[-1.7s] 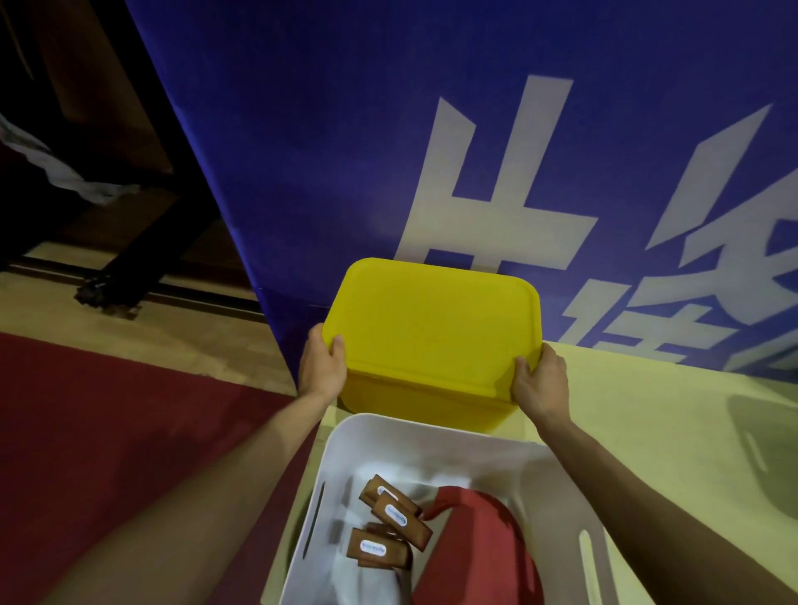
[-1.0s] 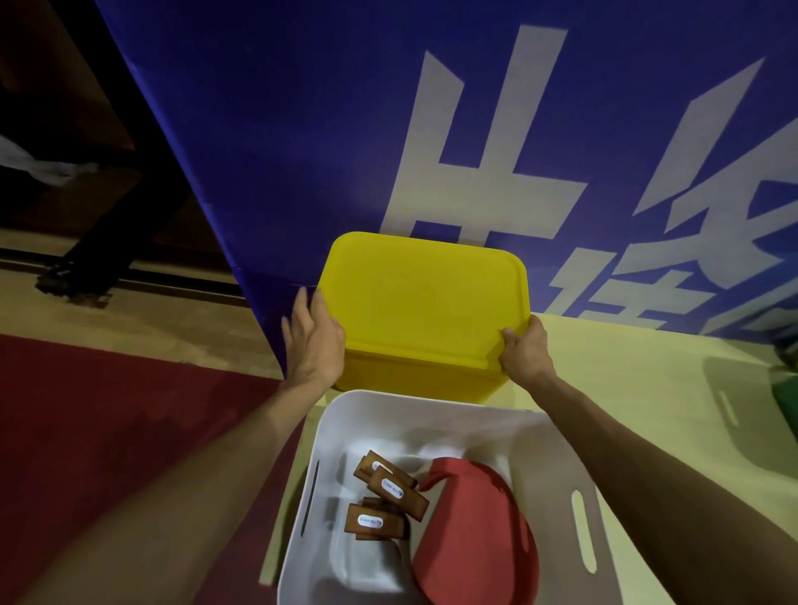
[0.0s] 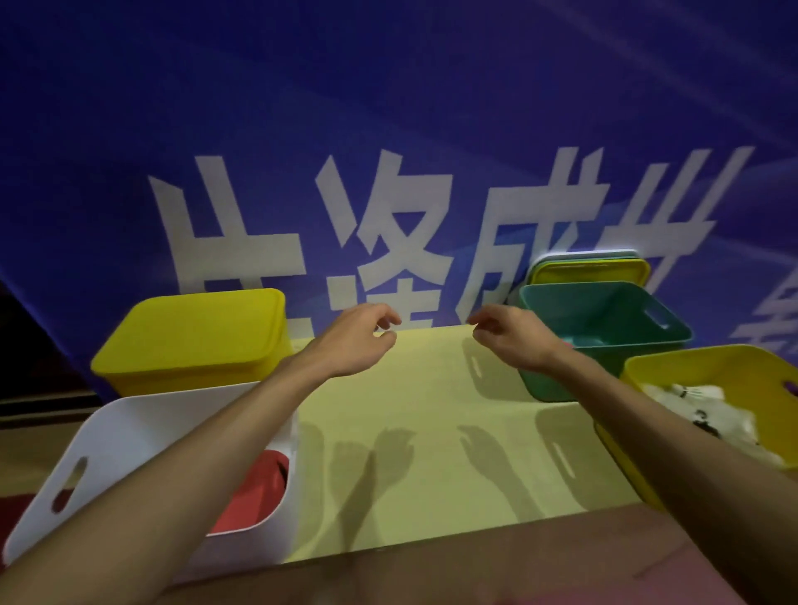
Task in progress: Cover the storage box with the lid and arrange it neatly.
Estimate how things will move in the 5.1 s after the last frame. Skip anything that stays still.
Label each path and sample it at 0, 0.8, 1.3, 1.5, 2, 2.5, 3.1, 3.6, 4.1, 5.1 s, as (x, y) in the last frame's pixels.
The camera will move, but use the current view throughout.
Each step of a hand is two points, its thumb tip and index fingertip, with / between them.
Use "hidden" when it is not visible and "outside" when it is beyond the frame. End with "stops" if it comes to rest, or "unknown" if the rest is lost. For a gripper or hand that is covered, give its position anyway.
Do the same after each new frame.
white plastic lid: (586, 254) (586, 254) (586, 254) (586, 254) (580, 266) (588, 253) (576, 226) (453, 292) (365, 339) (228, 401)
left hand: (395, 328)/(401, 318) (522, 288)/(520, 290) (578, 260)/(574, 264) (585, 255)/(582, 259) (579, 263)/(576, 266) (565, 249)/(575, 249) (547, 207)/(557, 233) (450, 311)/(430, 301) (286, 389)/(281, 374) (97, 446)/(70, 457)
right hand: (472, 329)/(468, 318) (583, 295)/(576, 286) (627, 257)/(618, 250) (624, 256)/(613, 247) (596, 261)/(589, 255) (606, 234)/(601, 230) (614, 193)/(602, 182) (551, 272)/(542, 279) (456, 329)/(471, 313) (294, 383)/(324, 356)

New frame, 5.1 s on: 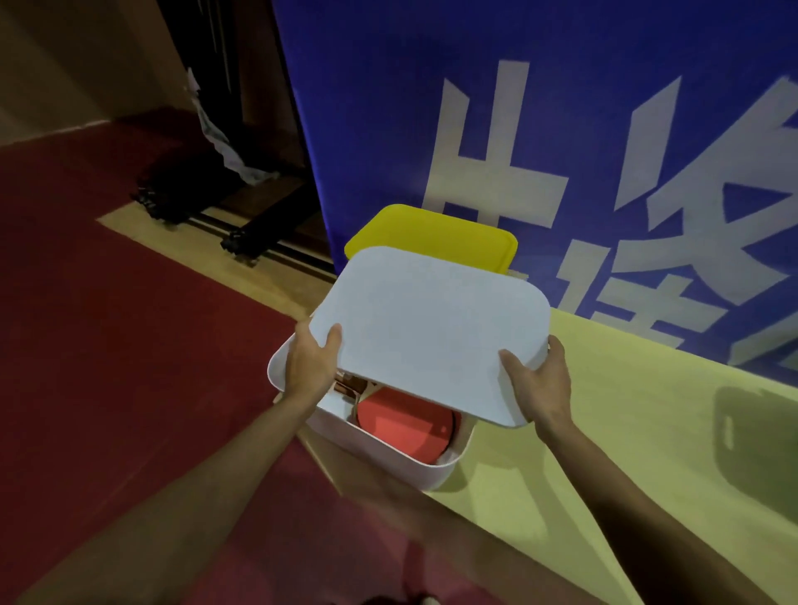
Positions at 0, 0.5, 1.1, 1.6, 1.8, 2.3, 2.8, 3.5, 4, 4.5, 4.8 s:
white plastic lid: (430, 331) (396, 364) (398, 367) (403, 369) (406, 368) (397, 357) stops
left hand: (335, 325)/(316, 322) (291, 349)/(287, 344) (295, 354)/(294, 356) (289, 355)/(293, 353) (290, 355)/(290, 346) (352, 374)/(370, 352) (659, 461)/(679, 455) outside outside outside outside
right hand: (504, 350)/(543, 335) (442, 385)/(479, 382) (435, 389)/(481, 385) (442, 393)/(490, 388) (442, 393)/(491, 387) (473, 413)/(496, 397) outside/(787, 493) outside outside outside outside

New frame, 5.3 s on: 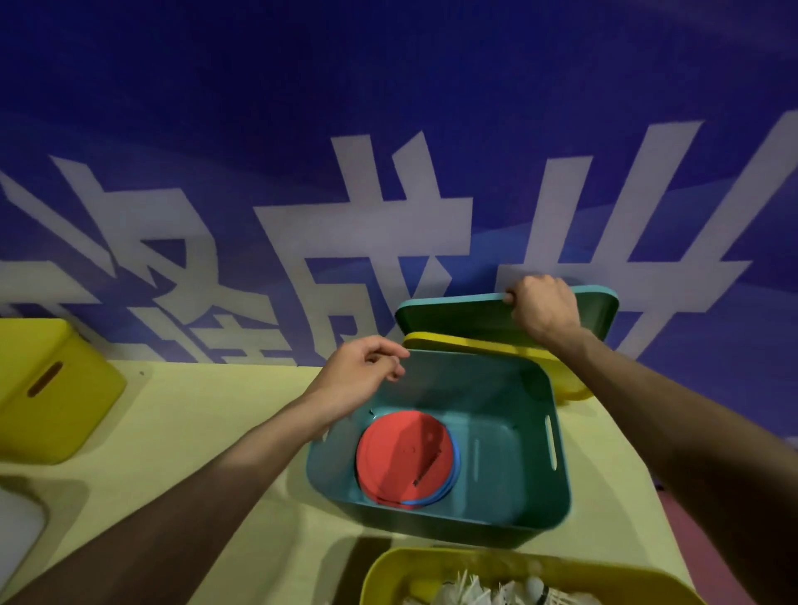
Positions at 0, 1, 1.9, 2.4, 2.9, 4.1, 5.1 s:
teal plastic lid: (499, 317) (320, 374) (426, 434) (429, 429) (432, 430) (432, 448) (432, 448)
yellow plastic lid: (505, 352) (505, 352) (505, 352) (505, 352) (505, 352) (515, 348) (521, 297)
left hand: (394, 357)/(411, 355) (154, 446)/(172, 408) (300, 441)/(309, 429) (319, 432)/(323, 420) (324, 427)/(328, 419) (401, 399)/(396, 361) (414, 294)/(418, 306)
right hand: (508, 293)/(512, 295) (371, 436)/(383, 407) (539, 466)/(564, 457) (535, 460)/(556, 439) (554, 462)/(571, 434) (528, 363)/(534, 341) (538, 277)/(538, 287)

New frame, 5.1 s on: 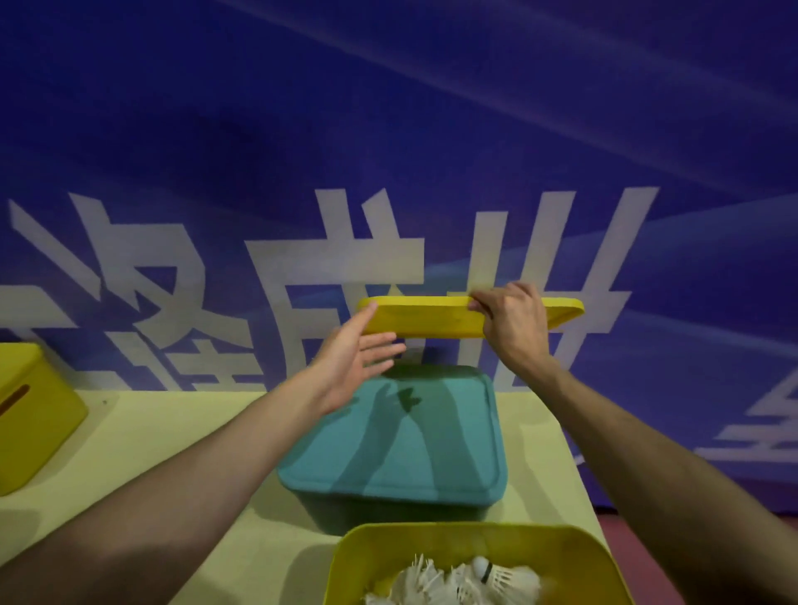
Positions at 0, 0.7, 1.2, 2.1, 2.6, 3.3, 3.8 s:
yellow plastic lid: (464, 317) (335, 428) (403, 579) outside outside outside outside
left hand: (377, 305)/(381, 320) (176, 478)/(192, 456) outside outside outside outside outside
right hand: (470, 296)/(472, 304) (459, 457)/(475, 421) outside outside outside outside outside

